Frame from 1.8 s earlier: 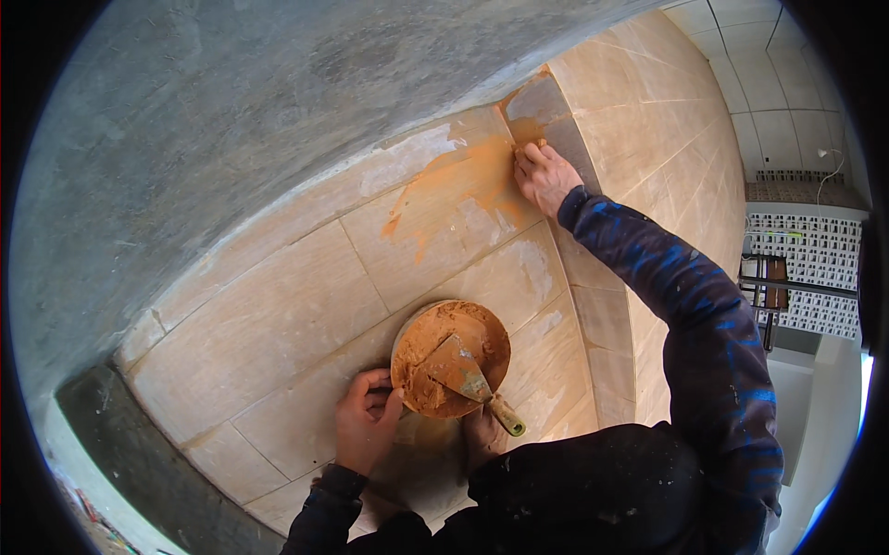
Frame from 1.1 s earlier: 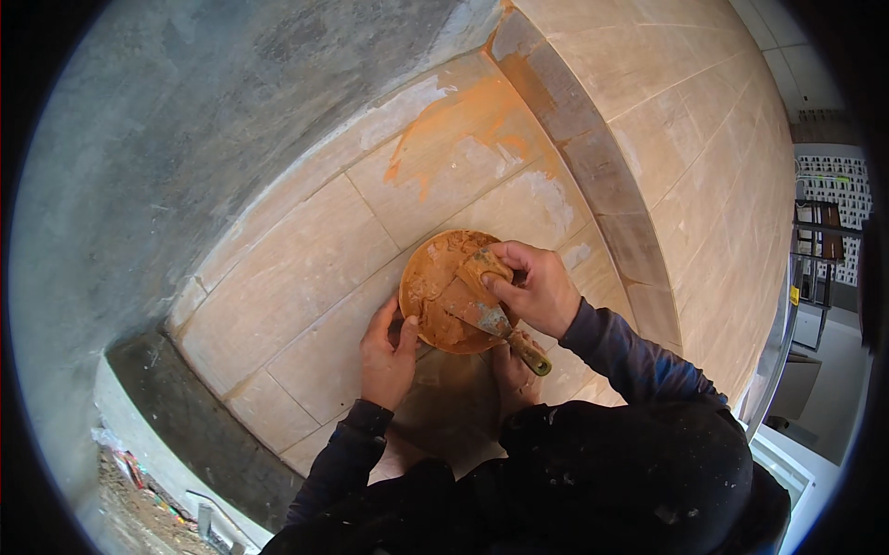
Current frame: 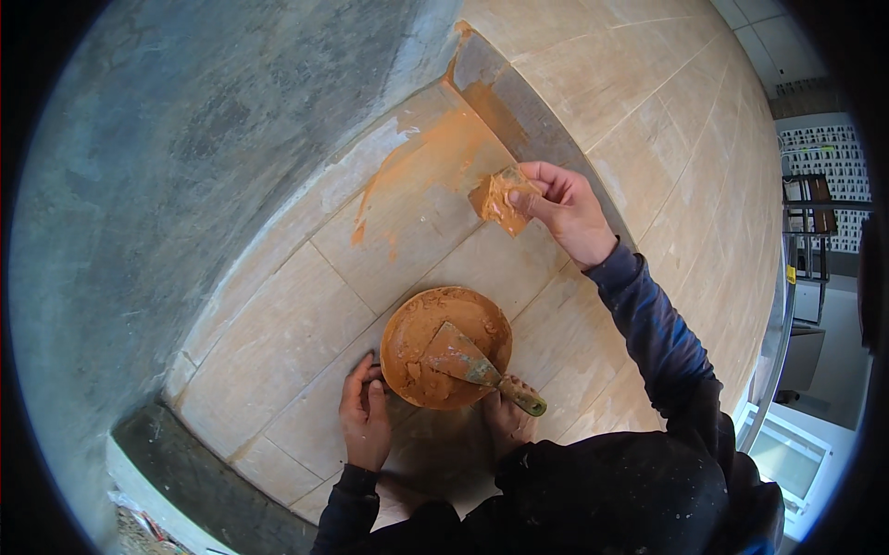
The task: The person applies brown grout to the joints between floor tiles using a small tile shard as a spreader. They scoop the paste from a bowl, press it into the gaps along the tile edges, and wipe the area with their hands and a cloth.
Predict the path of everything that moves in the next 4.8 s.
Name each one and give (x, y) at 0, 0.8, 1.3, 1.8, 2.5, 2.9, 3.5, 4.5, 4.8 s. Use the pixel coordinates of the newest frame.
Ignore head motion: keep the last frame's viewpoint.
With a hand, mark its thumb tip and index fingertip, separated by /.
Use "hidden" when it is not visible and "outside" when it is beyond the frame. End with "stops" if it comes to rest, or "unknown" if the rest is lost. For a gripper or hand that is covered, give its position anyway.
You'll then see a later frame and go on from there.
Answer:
small grout-covered spreader: (506, 200) (506, 176) (453, 98) (503, 143) (373, 239) (450, 216) (460, 220) (464, 226) (470, 227)
right hand: (510, 201)/(499, 180) (517, 185)/(508, 166) (470, 127)/(452, 109) (509, 158)/(507, 138) (387, 242)/(383, 221) (458, 217)/(452, 203) (471, 223)/(464, 207) (476, 228)/(468, 211) (482, 230)/(474, 213)

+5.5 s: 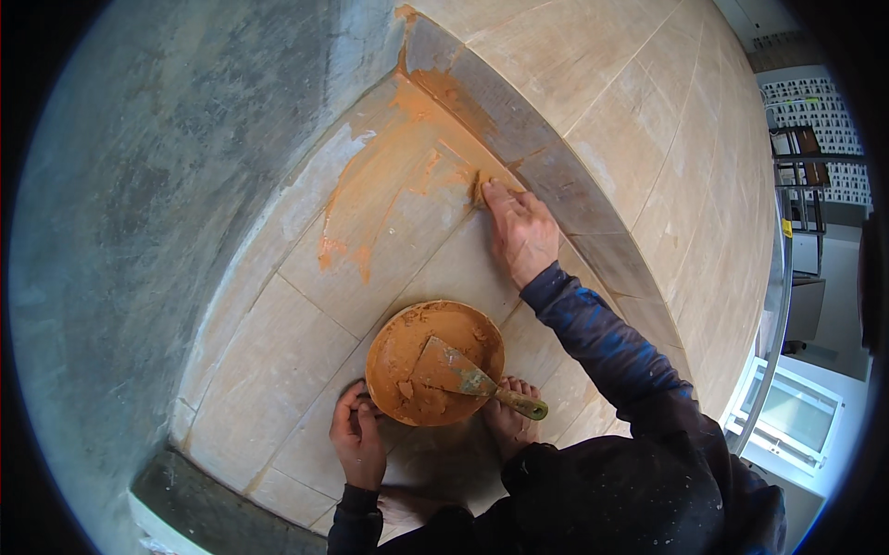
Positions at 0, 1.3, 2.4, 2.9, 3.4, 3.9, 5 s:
small grout-covered spreader: (483, 190) (467, 226) (403, 279) (458, 144) (326, 241) (422, 108) (465, 233)
round bowl of brown grout: (435, 364) (414, 428) stops
left hand: (361, 404)/(363, 385) (369, 464)/(361, 458) (372, 463)/(363, 458) stops
right hand: (498, 217)/(488, 189) (479, 245)/(477, 228) (434, 287)/(423, 262) (461, 157)/(453, 137) (357, 244)/(339, 223) (438, 130)/(435, 115) (477, 231)/(463, 225)

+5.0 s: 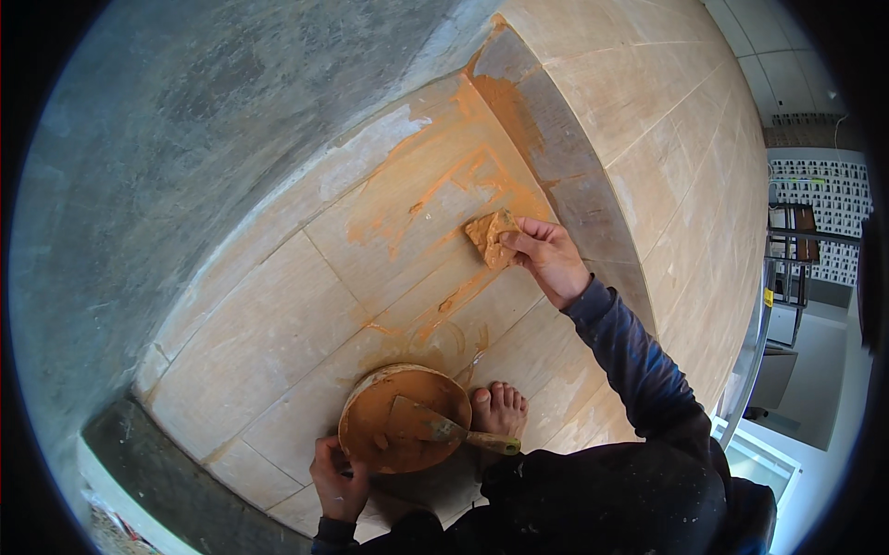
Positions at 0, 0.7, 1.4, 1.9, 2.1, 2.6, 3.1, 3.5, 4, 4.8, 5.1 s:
small grout-covered spreader: (493, 237) (493, 237) (473, 172) (368, 223) (432, 131) (321, 209) (389, 169) (248, 305) (286, 332) (223, 279) (243, 337)
left hand: (354, 453)/(345, 444) (355, 453)/(344, 444) (353, 453)/(343, 445) (358, 452)/(344, 442) (362, 448)/(349, 438) (364, 447)/(350, 435) (365, 448)/(353, 436) (366, 446)/(352, 436) (368, 447)/(354, 435) (374, 449)/(359, 435) (378, 454)/(361, 442)
right hand: (505, 237)/(492, 229) (507, 239)/(500, 231) (480, 185)/(470, 166) (409, 227)/(385, 200) (441, 150)/(432, 127) (346, 240)/(319, 209) (403, 191)/(387, 163) (276, 321)/(259, 300) (314, 321)/(283, 306) (243, 299)/(218, 280) (269, 329)/(237, 311)

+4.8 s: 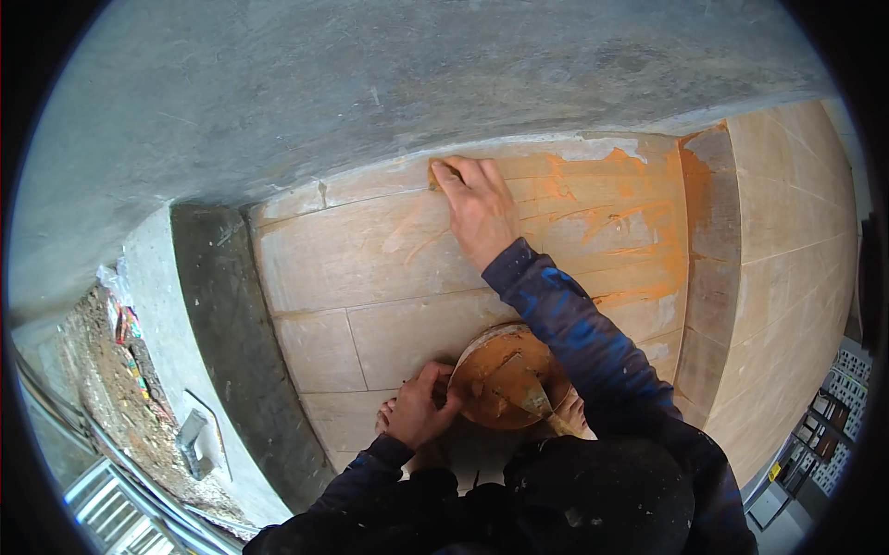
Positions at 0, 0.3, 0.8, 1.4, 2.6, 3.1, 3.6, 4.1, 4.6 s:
small grout-covered spreader: (438, 175) (423, 231) (320, 256) (511, 272) (539, 274) (655, 289) (667, 307) (659, 327) (645, 346)
round bowl of brown grout: (508, 377) (502, 382) (494, 385) (496, 378) (487, 385) (479, 384) (483, 388) (476, 390) (474, 382)
left hand: (456, 391)/(451, 372) (454, 397)/(445, 379) (455, 400)/(447, 383) (443, 389)/(437, 376) (433, 392)/(435, 375) (423, 393)/(424, 373) (426, 390)/(428, 369) (421, 389)/(423, 363) (425, 384)/(425, 358)
right hand: (444, 201)/(434, 172) (450, 238)/(436, 207) (333, 263)/(327, 241) (513, 289)/(509, 264) (540, 308)/(531, 285) (654, 300)/(660, 281) (660, 327)/(669, 306) (653, 352)/(667, 328) (647, 362)/(654, 344)

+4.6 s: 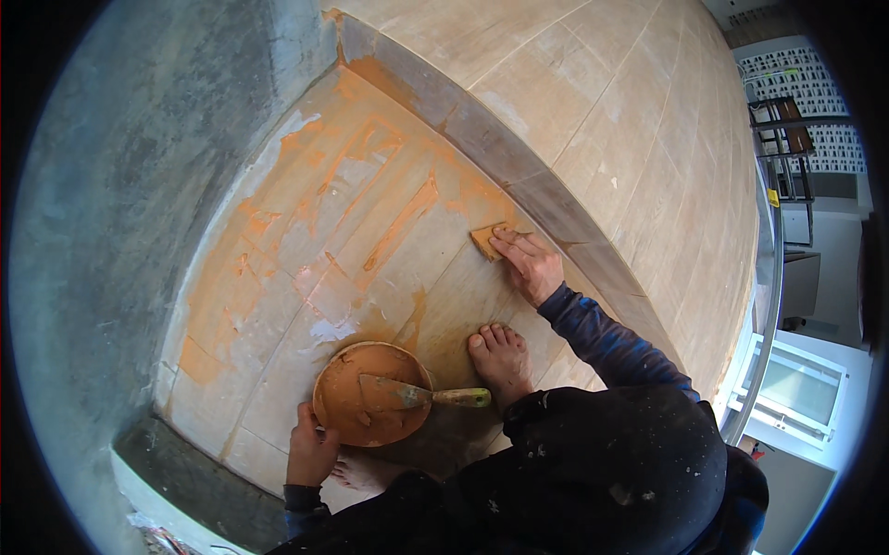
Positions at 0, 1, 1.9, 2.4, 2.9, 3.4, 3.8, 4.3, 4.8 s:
small grout-covered spreader: (489, 240) (445, 246) (458, 260) (345, 223) (263, 257) (248, 200) (324, 281) (263, 397) (316, 397)
round bowl of brown grout: (372, 394) (364, 408) (391, 477) stops
left hand: (334, 426)/(320, 408) (337, 455)/(314, 434) (402, 495)/(382, 489) (402, 495)/(383, 489) (406, 499)/(387, 494) (404, 499)/(389, 494) (403, 499)/(386, 495) (400, 500)/(384, 496) (394, 498)/(379, 494)
right hand: (509, 249)/(493, 231) (463, 263)/(448, 239) (464, 272)/(457, 252) (366, 236)/(350, 218) (293, 260)/(267, 254) (272, 210)/(252, 198) (343, 283)/(317, 267) (283, 388)/(265, 379) (328, 394)/(314, 389)

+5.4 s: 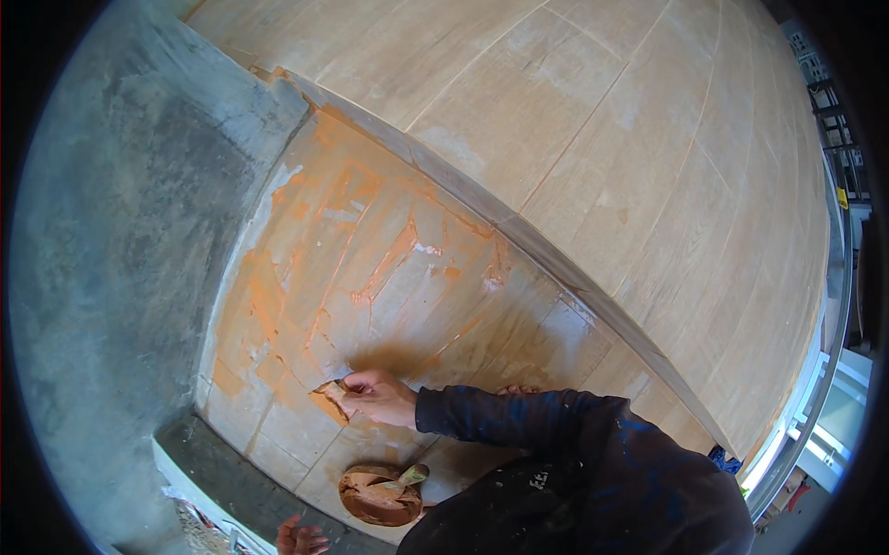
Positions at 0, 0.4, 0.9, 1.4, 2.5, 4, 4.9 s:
small grout-covered spreader: (332, 400) (311, 387) (305, 386) (305, 391) (327, 375) (339, 371) (368, 407)
left hand: (301, 530)/(301, 521) (317, 451)/(309, 437) (322, 409)/(319, 404) (313, 408)/(317, 404) (326, 395)/(332, 393) (340, 392)/(342, 389) (354, 530)/(344, 517)
right hand: (338, 402)/(342, 404) (322, 399)/(318, 390) (321, 396)/(315, 395) (321, 401)/(314, 402) (339, 386)/(331, 388) (358, 390)/(349, 376) (383, 411)/(376, 404)

